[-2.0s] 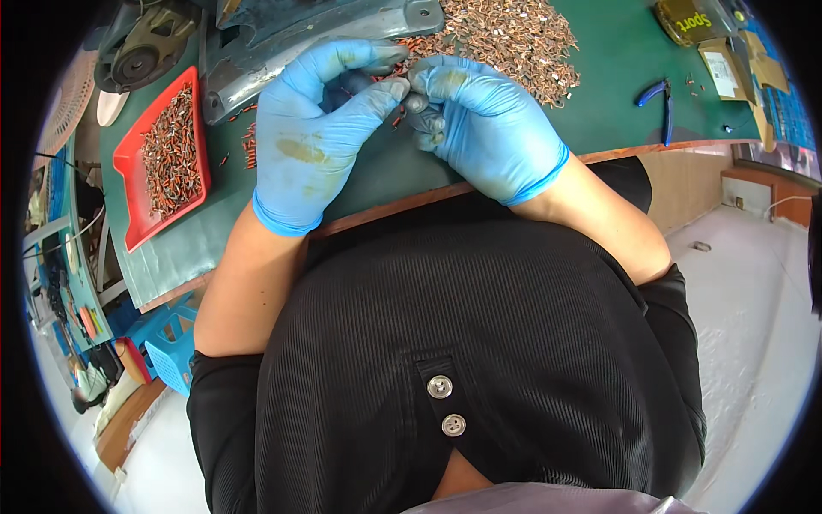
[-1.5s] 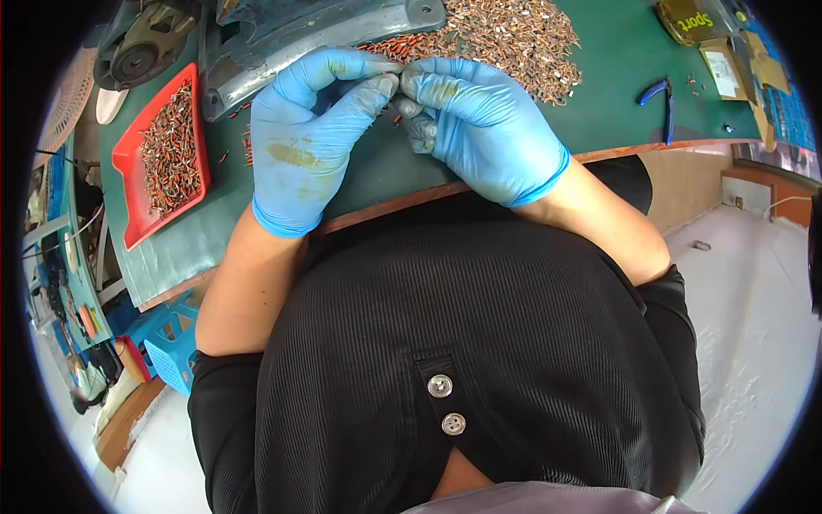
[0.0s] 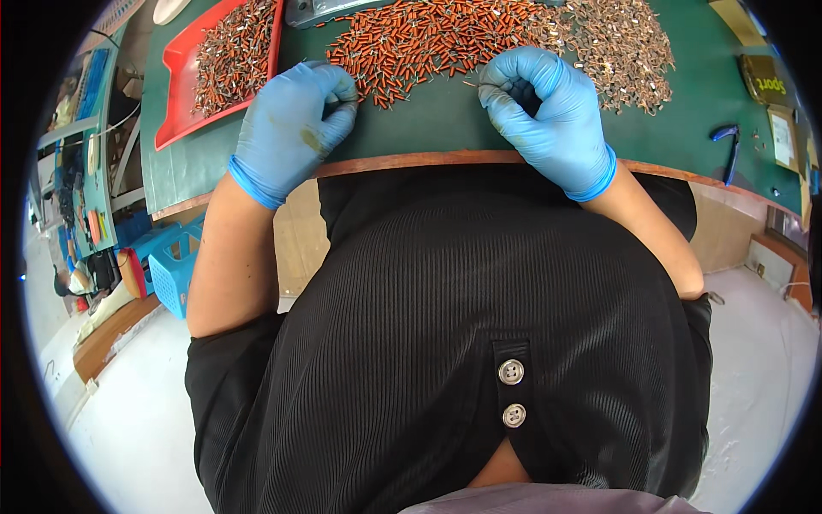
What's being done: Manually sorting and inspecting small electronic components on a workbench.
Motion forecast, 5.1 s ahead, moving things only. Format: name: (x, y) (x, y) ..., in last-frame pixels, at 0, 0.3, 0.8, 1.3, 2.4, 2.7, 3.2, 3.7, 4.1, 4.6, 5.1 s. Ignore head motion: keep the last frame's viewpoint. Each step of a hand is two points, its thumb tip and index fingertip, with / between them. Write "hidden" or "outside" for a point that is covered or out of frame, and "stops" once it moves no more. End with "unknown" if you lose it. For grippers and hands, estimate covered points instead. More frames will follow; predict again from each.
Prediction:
small metal terminal with copper lead: (473, 85) (430, 71) (434, 60) (445, 45) outside outside outside outside hidden hidden hidden
small orange coil inductor: hidden (372, 75) (428, 59) (436, 41) outside outside outside outside hidden hidden hidden
left hand: (342, 106)/(343, 97) (368, 86)/(369, 74) (407, 51)/(421, 46) (420, 57)/(433, 25) outside outside outside outside (187, 55)/(184, 50) (339, 42)/(346, 23) (432, 59)/(437, 42)
right hand: (487, 93)/(487, 87) (450, 83)/(445, 70) (446, 67)/(449, 51) (446, 62)/(458, 41) outside outside outside outside (516, 33)/(521, 27) (487, 44)/(495, 33) (488, 33)/(494, 24)

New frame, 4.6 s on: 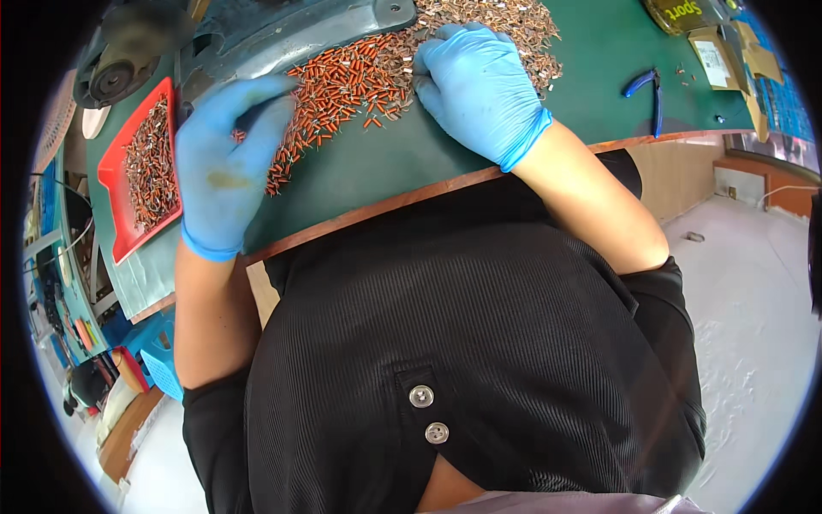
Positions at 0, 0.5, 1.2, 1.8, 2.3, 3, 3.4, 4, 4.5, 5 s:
small metal terminal with copper lead: hidden hidden (387, 63) (390, 44) (388, 53) (431, 49) (423, 107) (416, 106) (336, 88) (352, 70)
left hand: (284, 104)/(287, 83) (375, 104)/(377, 85) (371, 77)/(374, 66) (360, 70)/(363, 55) (386, 79)/(386, 60) (388, 62)/(399, 47) (274, 148)/(279, 138) (298, 165)/(300, 157) (308, 92)/(315, 74) (320, 85)/(331, 63)
right hand: (428, 76)/(433, 63) (425, 65)/(430, 54) (412, 59)/(415, 45) (402, 72)/(390, 47) (406, 59)/(399, 50) (437, 61)/(433, 56) (452, 103)/(443, 97) (444, 102)/(435, 97) (374, 107)/(360, 94) (361, 84)/(363, 58)

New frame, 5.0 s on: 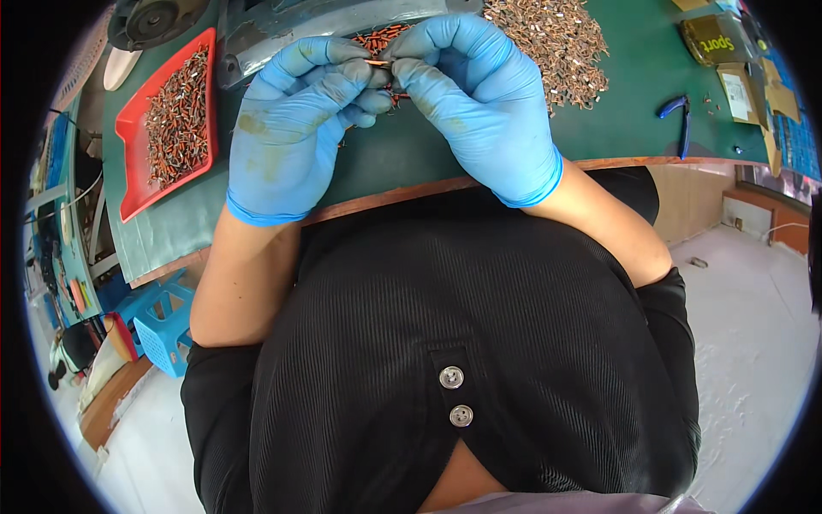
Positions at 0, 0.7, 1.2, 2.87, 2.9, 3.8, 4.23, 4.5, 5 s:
small metal terminal with copper lead: (384, 63) outside outside hidden hidden hidden hidden hidden hidden
small orange coil inductor: (371, 62) outside outside hidden hidden hidden hidden hidden hidden
small metal terminal with copper lead: hidden hidden hidden hidden hidden (435, 89) (426, 75) (426, 76) (418, 66)
left hand: (349, 74)/(363, 52) (327, 4)/outside outside (246, 66)/(243, 54) (274, 62)/(271, 48) (404, 94)/(406, 79) (407, 83)/(412, 67) stops
right hand: (391, 78)/(397, 52) outside outside (482, 79)/(490, 68) (482, 77)/(489, 66) (448, 90)/(451, 82) (438, 86)/(439, 72) (439, 90)/(441, 61) (430, 67)/(420, 56)

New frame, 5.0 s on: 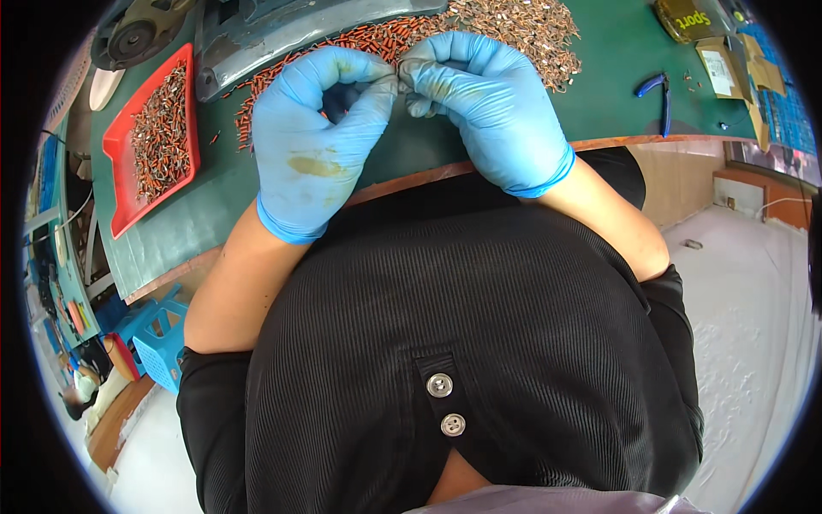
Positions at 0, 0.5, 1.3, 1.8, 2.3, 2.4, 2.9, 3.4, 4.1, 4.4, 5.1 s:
small metal terminal with copper lead: (397, 72) (389, 66) (410, 105) (448, 124) hidden hidden hidden outside outside outside outside
left hand: (390, 86)/(387, 75) (372, 83)/(371, 62) (274, 141)/(270, 130) (311, 171)/(299, 161) (373, 96)/(357, 81) (380, 84)/(363, 70) (389, 81)/(382, 85) outside outside/(185, 3) outside/(187, 3) outside
right hand: (409, 72)/(398, 62) (407, 78)/(394, 72) (427, 108)/(423, 103) (464, 127)/(461, 124) (390, 60)/(386, 64) (399, 48)/(395, 52) (404, 60)/(402, 61) outside outside outside outside

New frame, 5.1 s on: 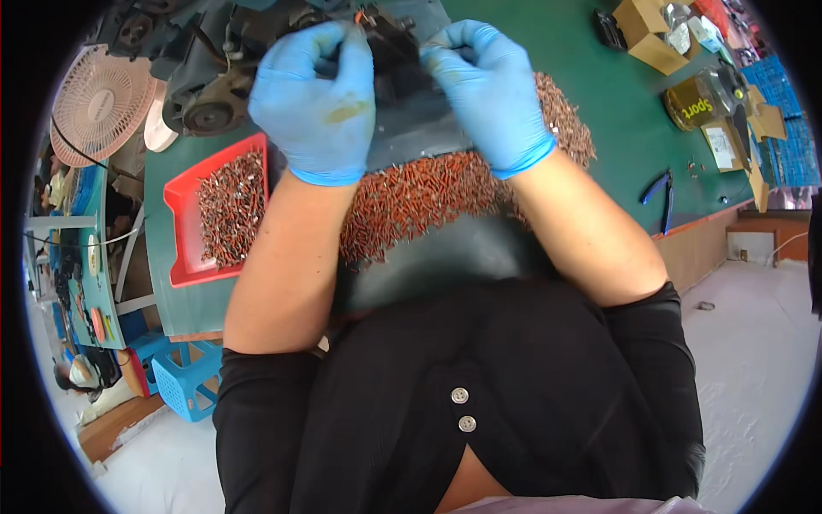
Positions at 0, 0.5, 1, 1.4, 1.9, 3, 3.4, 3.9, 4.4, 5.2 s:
small metal terminal with copper lead: hidden hidden hidden (505, 126) (483, 137) (472, 141) (496, 163) (492, 154) (414, 157) (419, 130)
left hand: (348, 33)/(338, 31) (200, 159)/(196, 156) (432, 145)/(432, 128) (489, 160)/(482, 132) (483, 158)/(475, 134) (442, 146)/(450, 128) (332, 147)/(334, 141) (358, 226)/(355, 217) (389, 157)/(394, 138) (402, 160)/(399, 141)
right hand: (425, 48)/(430, 48) (508, 170)/(508, 157) (514, 155)/(523, 151) (508, 138)/(511, 130) (491, 141)/(483, 124) (485, 152)/(469, 140) (498, 173)/(495, 166) (499, 161)/(496, 148) (424, 181)/(426, 157) (424, 140)/(425, 125)

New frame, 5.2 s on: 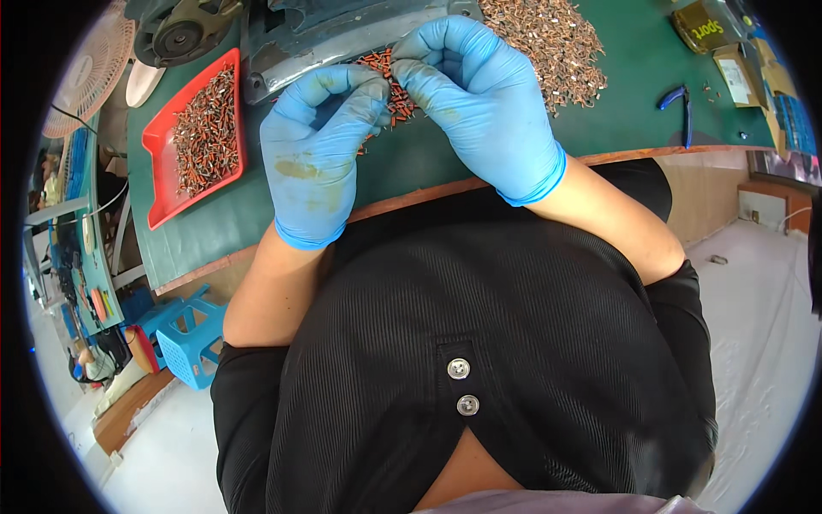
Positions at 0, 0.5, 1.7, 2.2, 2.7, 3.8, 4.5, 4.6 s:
small metal terminal with copper lead: (390, 62) outside outside hidden hidden hidden hidden hidden
small orange coil inductor: (387, 80) outside outside (221, 24) hidden hidden hidden hidden
small metal terminal with copper lead: hidden hidden hidden hidden hidden (459, 57) (441, 72) (460, 73)
left hand: (375, 94)/(372, 76) (303, 5)/(301, 5) outside (222, 37)/(210, 41) (260, 109)/(256, 101) (443, 100)/(432, 64) (433, 87)/(429, 68) (444, 90)/(444, 71)
right hand: (397, 71)/(397, 57) outside outside (474, 26)/(482, 31) (467, 106)/(469, 98) (467, 57)/(449, 47) (452, 88)/(437, 68) (470, 85)/(458, 68)

